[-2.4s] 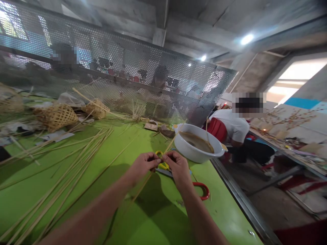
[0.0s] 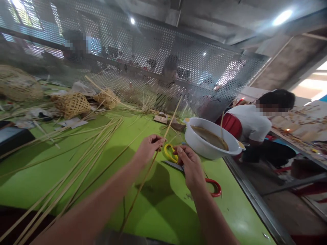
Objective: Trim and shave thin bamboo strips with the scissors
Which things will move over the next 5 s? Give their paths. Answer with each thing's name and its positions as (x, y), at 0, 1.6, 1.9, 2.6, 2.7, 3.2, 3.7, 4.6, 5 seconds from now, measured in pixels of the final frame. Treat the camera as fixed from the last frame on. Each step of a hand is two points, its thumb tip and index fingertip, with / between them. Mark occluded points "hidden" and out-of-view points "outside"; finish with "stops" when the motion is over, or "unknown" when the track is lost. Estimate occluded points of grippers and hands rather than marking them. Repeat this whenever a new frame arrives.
thin bamboo strip: (157, 152) (154, 153) (154, 151) (154, 140) (155, 140) (152, 146) (149, 144) (144, 142) (145, 142)
scissors with yellow and red handles: (184, 170) (184, 170) (184, 170) (184, 170) (184, 170) (184, 170) (186, 170) (184, 168) (187, 151)
left hand: (167, 140)/(165, 142) (157, 136)/(156, 139) (156, 134)/(154, 137) (156, 136)/(156, 133) (156, 137)/(158, 133) (157, 140)/(161, 134) (156, 139)/(159, 133) (151, 136)/(155, 131) (151, 136)/(156, 131)

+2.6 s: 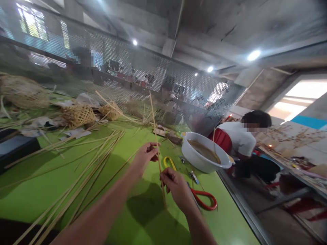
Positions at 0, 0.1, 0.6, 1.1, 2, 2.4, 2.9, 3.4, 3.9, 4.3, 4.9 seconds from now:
thin bamboo strip: (158, 152) (159, 152) (157, 158) (154, 156) (150, 154) (151, 154) (156, 151) (157, 155) (155, 158) (154, 159) (160, 159)
scissors with yellow and red handles: (186, 186) (186, 186) (186, 186) (187, 183) (184, 181) (188, 163) (188, 148) (184, 153) (180, 157) (179, 157) (190, 153)
left hand: (161, 149)/(160, 146) (161, 150)/(161, 146) (162, 153)/(165, 148) (160, 152)/(162, 147) (157, 149)/(159, 144) (157, 149)/(160, 144) (160, 151)/(163, 146) (162, 152)/(165, 149) (162, 153)/(165, 149) (162, 154)/(165, 149) (166, 157)/(169, 154)
right hand: (161, 175)/(163, 181) (161, 176)/(163, 183) (191, 185)/(188, 180) (200, 196)/(192, 186) (186, 190)/(186, 182) (188, 165)/(184, 160) (184, 148)/(184, 149) (182, 154)/(180, 156) (178, 158)/(177, 160) (177, 159)/(176, 160) (189, 153)/(187, 157)

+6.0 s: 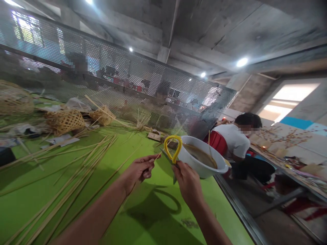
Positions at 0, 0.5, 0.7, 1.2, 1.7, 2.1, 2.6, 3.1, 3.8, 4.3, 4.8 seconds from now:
thin bamboo strip: (149, 168) (154, 168) (158, 174) (165, 167) (162, 161) (161, 161) (159, 160) stops
scissors with yellow and red handles: (175, 165) (178, 167) (180, 165) (192, 162) (182, 162) (183, 162) (172, 169) (176, 165) (171, 170) stops
left hand: (156, 162)/(159, 157) (160, 165)/(162, 161) (165, 172)/(165, 169) (165, 172)/(165, 171) (161, 167)/(162, 163) (160, 166)/(161, 162) (159, 166)/(161, 161) stops
right hand: (173, 167)/(172, 168) (177, 164)/(174, 164) (180, 162)/(175, 159) (192, 157)/(187, 154) (179, 164)/(177, 164) (179, 166)/(177, 166) (174, 169)/(172, 168) (173, 169)/(172, 169) (172, 170)/(172, 173) stops

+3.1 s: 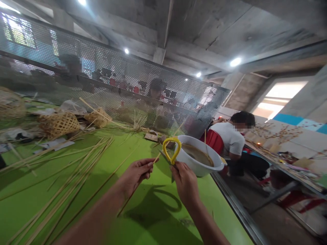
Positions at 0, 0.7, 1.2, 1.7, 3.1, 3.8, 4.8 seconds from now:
scissors with yellow and red handles: (173, 165) (168, 170) (170, 170) (169, 170) (171, 171) stops
right hand: (170, 169)/(168, 169) (169, 170)/(169, 173) (169, 170)/(169, 174) stops

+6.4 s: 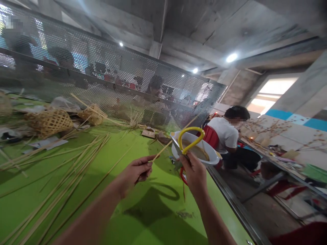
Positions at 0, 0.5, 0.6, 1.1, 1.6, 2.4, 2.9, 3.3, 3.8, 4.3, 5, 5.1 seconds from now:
thin bamboo strip: (160, 153) (158, 154) (156, 154) (156, 153) (154, 155) (152, 157) (154, 154) (160, 158) (164, 154) (157, 155) (152, 156) (154, 155)
scissors with yellow and red handles: (182, 155) (174, 160) (167, 164) (175, 160) (167, 166) (165, 165) (169, 162) (172, 161) (181, 159) (170, 163) (163, 167) (171, 161)
left hand: (155, 164)/(158, 158) (154, 163)/(158, 157) (153, 163)/(157, 157) (152, 162)/(157, 156) (152, 163)/(156, 156) (151, 163)/(155, 158) (151, 163)/(155, 157) (156, 166)/(157, 164) (155, 165)/(154, 172) (153, 163)/(152, 168) stops
right hand: (181, 157)/(179, 157) (172, 162)/(170, 160) (170, 164)/(168, 162) (171, 164)/(169, 162) (169, 165)/(167, 164) (166, 168)/(164, 165) (167, 166)/(165, 164) (170, 161)/(167, 159) (179, 158)/(177, 156) (170, 165)/(168, 162) (165, 168)/(163, 165) (167, 166)/(165, 162)

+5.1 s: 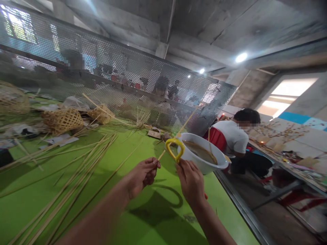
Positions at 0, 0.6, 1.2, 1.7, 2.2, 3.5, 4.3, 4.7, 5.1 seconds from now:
scissors with yellow and red handles: (178, 163) (169, 169) (171, 169) (183, 162) (177, 165) (170, 171) (171, 167) (174, 165) (181, 165)
left hand: (159, 162)/(158, 167) (159, 162)/(157, 166) (159, 161)/(159, 166) (156, 160)/(158, 164) (153, 162)/(155, 164) (150, 163)/(152, 165) (155, 158)/(155, 162) (157, 159)/(156, 164) (160, 163)/(160, 163)
right hand: (175, 167)/(173, 163) (171, 170)/(169, 168) (172, 170)/(170, 168) (182, 164)/(180, 162) (180, 166)/(177, 163) (174, 170)/(171, 169) (172, 169)/(170, 167) (172, 169)/(171, 167) (179, 164)/(175, 164)

